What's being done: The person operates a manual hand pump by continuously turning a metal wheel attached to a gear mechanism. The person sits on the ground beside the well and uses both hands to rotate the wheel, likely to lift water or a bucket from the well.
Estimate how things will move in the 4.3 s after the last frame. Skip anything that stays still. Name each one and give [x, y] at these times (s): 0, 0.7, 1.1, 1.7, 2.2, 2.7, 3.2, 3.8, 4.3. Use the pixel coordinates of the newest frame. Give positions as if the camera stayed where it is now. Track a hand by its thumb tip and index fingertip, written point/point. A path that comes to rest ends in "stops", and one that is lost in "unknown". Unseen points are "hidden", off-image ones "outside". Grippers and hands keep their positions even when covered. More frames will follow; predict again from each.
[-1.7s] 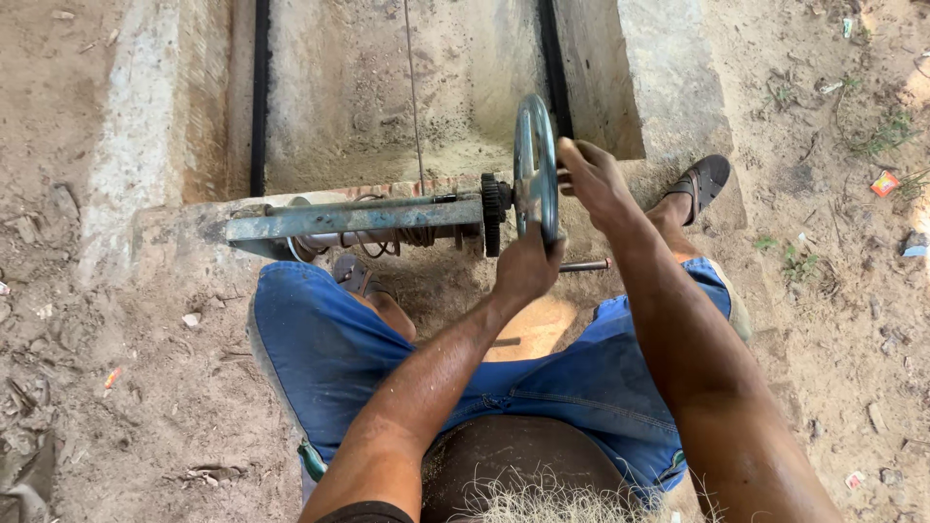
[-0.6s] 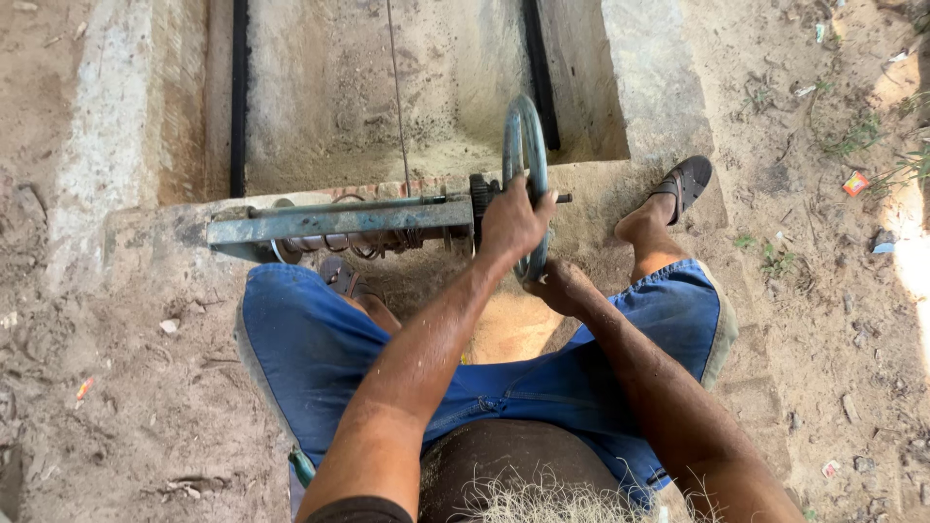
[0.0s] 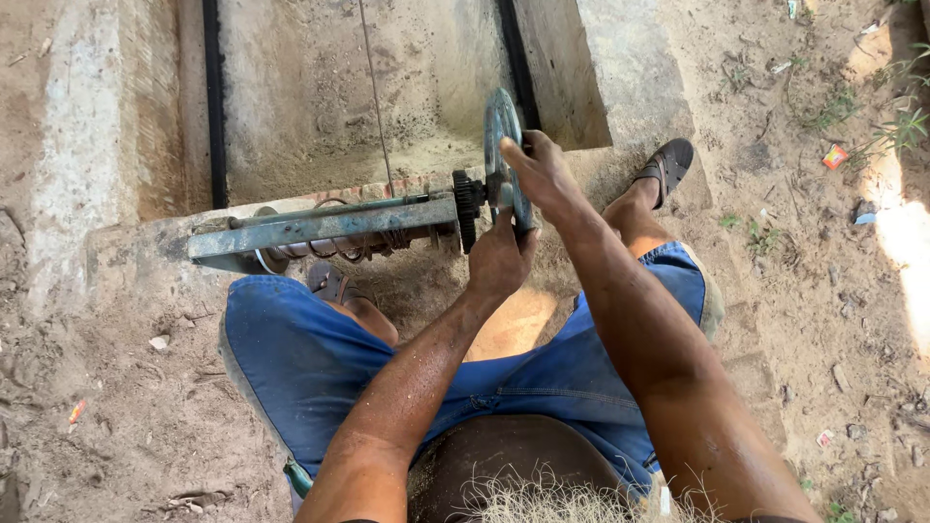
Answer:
left hand: [536, 232]/[509, 202] [521, 272]/[514, 253] [496, 202]/[496, 198] [537, 183]/[517, 183] [538, 232]/[513, 203] [536, 274]/[522, 261] [505, 185]/[497, 179] [538, 195]/[524, 201] [538, 253]/[526, 247]
right hand: [507, 146]/[514, 152] [501, 218]/[507, 222] [497, 230]/[501, 239] [509, 272]/[516, 261] [539, 137]/[534, 146] [515, 173]/[519, 187] [515, 238]/[527, 235] [512, 272]/[515, 261] [549, 181]/[548, 184]

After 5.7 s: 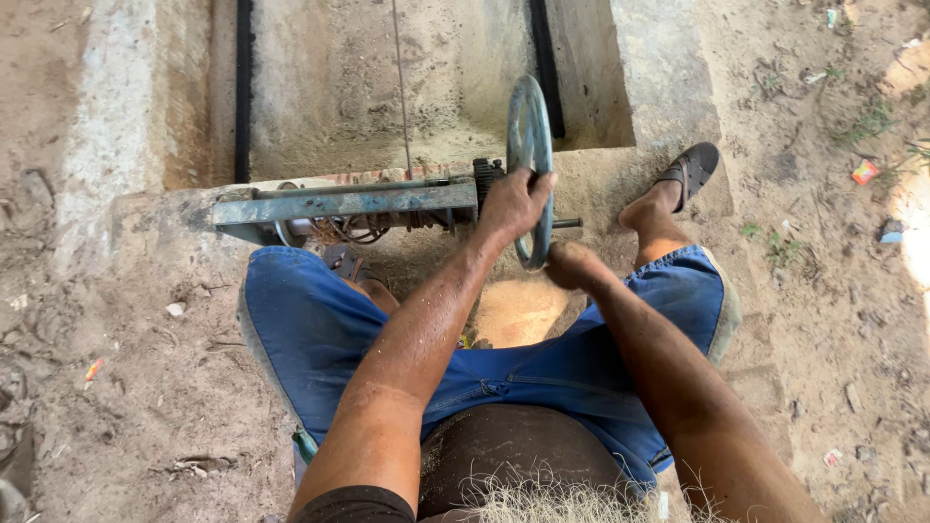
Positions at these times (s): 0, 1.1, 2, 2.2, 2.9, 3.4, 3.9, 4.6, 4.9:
left hand: [553, 177]/[542, 193] [552, 249]/[540, 246] [576, 139]/[556, 173] [575, 156]/[553, 177] [567, 242]/[547, 241] [537, 271]/[535, 253] [569, 131]/[549, 172] [569, 241]/[551, 244] [560, 270]/[544, 269]
right hand: [533, 260]/[534, 254] [521, 163]/[521, 150] [521, 233]/[539, 196] [542, 246]/[537, 210] [529, 123]/[538, 122] [539, 181]/[557, 176] [534, 230]/[545, 224] [563, 142]/[572, 125] [541, 139]/[542, 153]

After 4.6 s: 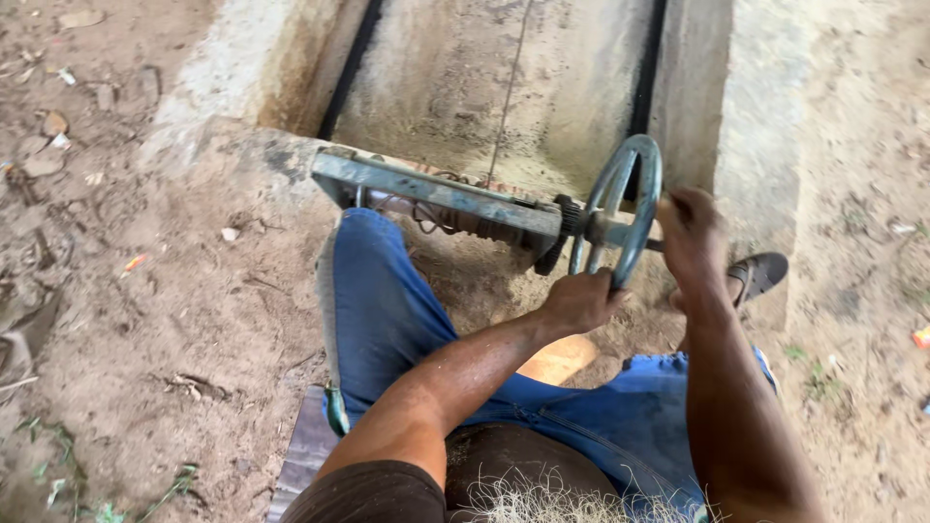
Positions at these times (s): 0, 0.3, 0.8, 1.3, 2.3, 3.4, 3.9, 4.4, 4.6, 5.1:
left hand: [629, 295]/[607, 292] [606, 320]/[589, 314] [599, 256]/[600, 254] [672, 218]/[638, 217] [630, 312]/[612, 283] [677, 207]/[646, 223] [653, 253]/[631, 254] [626, 302]/[611, 291] [615, 314]/[602, 303] [590, 252]/[591, 253]
right hand: [663, 199]/[674, 187] [637, 190]/[631, 204] [615, 264]/[616, 276] [584, 306]/[591, 317] [636, 197]/[632, 208] [592, 299]/[598, 302] [609, 291]/[612, 292] [643, 184]/[647, 195] [630, 199]/[634, 210] [610, 259]/[620, 246]

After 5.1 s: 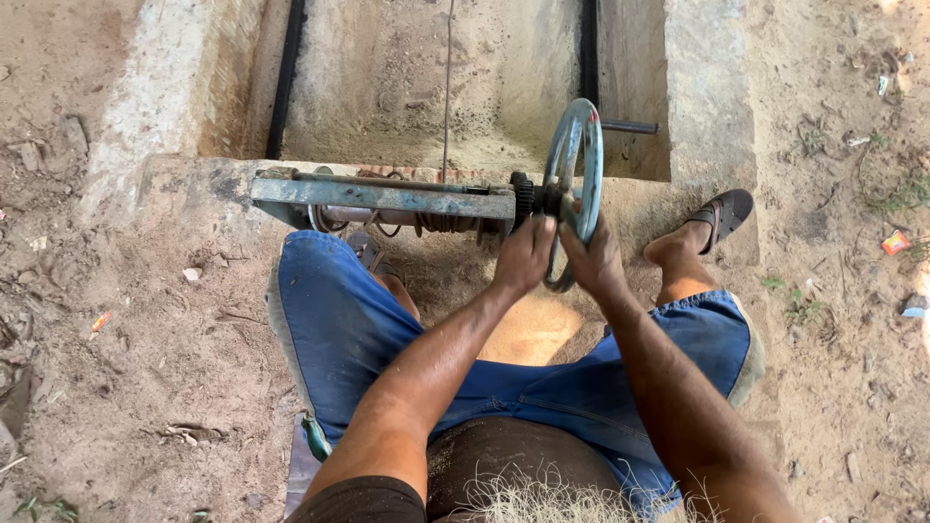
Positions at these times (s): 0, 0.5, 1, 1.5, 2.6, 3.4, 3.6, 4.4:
left hand: [546, 222]/[550, 223] [619, 166]/[582, 158] [606, 227]/[577, 198] [587, 282]/[567, 267] [604, 207]/[580, 194] [558, 290]/[560, 275] [549, 244]/[548, 231] [608, 190]/[590, 191]
right hand: [568, 225]/[577, 210] [556, 283]/[578, 229] [615, 230]/[606, 224] [592, 151]/[594, 152] [624, 211]/[578, 222] [566, 215]/[564, 228] [558, 253]/[562, 260] [598, 231]/[597, 231]

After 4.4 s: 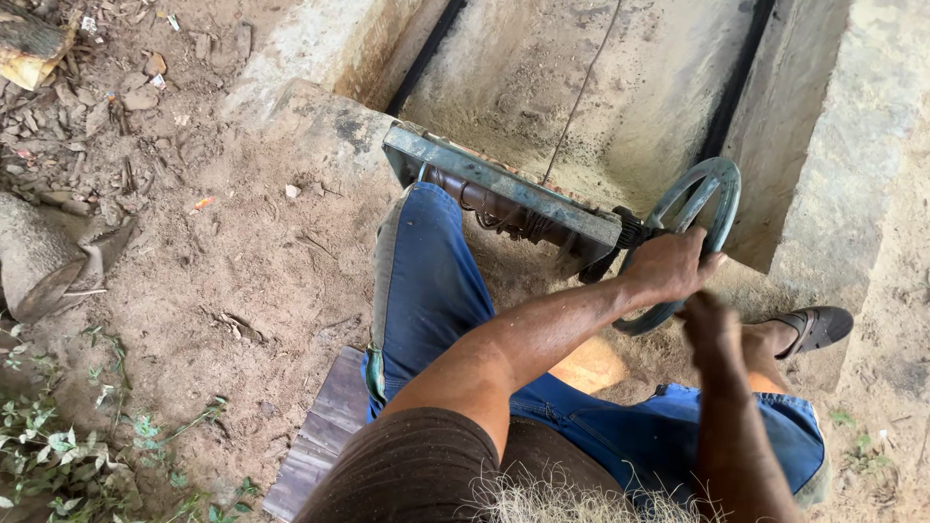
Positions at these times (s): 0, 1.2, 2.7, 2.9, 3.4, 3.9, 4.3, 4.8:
left hand: [726, 257]/[703, 252] [670, 238]/[656, 250] [669, 327]/[651, 311] [648, 340]/[636, 322] [644, 270]/[640, 270] [709, 272]/[679, 267] [665, 327]/[653, 281] [611, 326]/[612, 319]
right hand: [691, 294]/[687, 294] [651, 291]/[651, 294] [711, 218]/[711, 229] [686, 234]/[679, 257] [629, 305]/[648, 275] [619, 326]/[619, 310] [750, 225]/[720, 231] [689, 245]/[668, 269]

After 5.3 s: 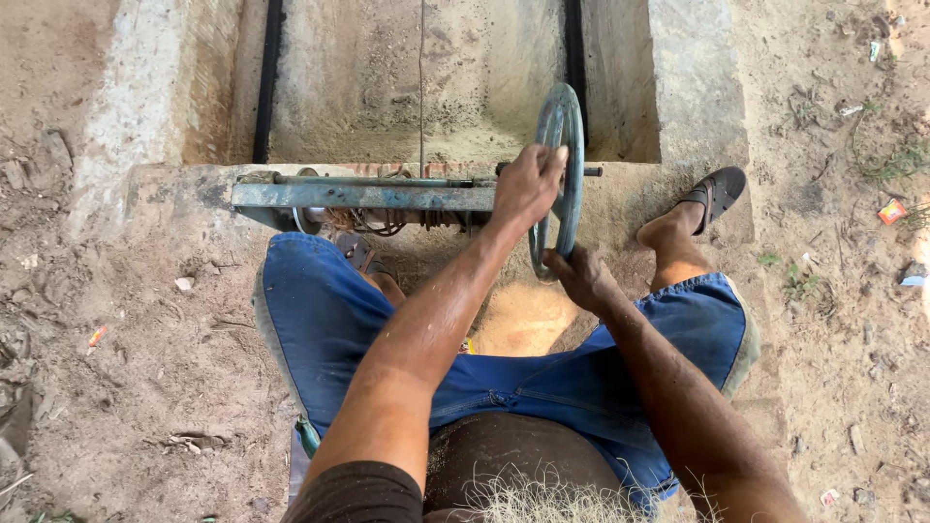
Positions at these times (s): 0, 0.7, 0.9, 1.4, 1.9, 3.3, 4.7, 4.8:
left hand: [559, 156]/[550, 160] [583, 195]/[556, 176] [581, 208]/[561, 198] [574, 258]/[555, 243] [539, 279]/[542, 267] [581, 205]/[562, 193] [531, 220]/[532, 211] [526, 200]/[527, 192]
right hand: [548, 255]/[550, 265] [531, 278]/[537, 277] [560, 254]/[567, 248] [567, 136]/[566, 139] [553, 199]/[553, 207] [613, 205]/[599, 222] [554, 214]/[553, 225] [550, 225]/[549, 239]

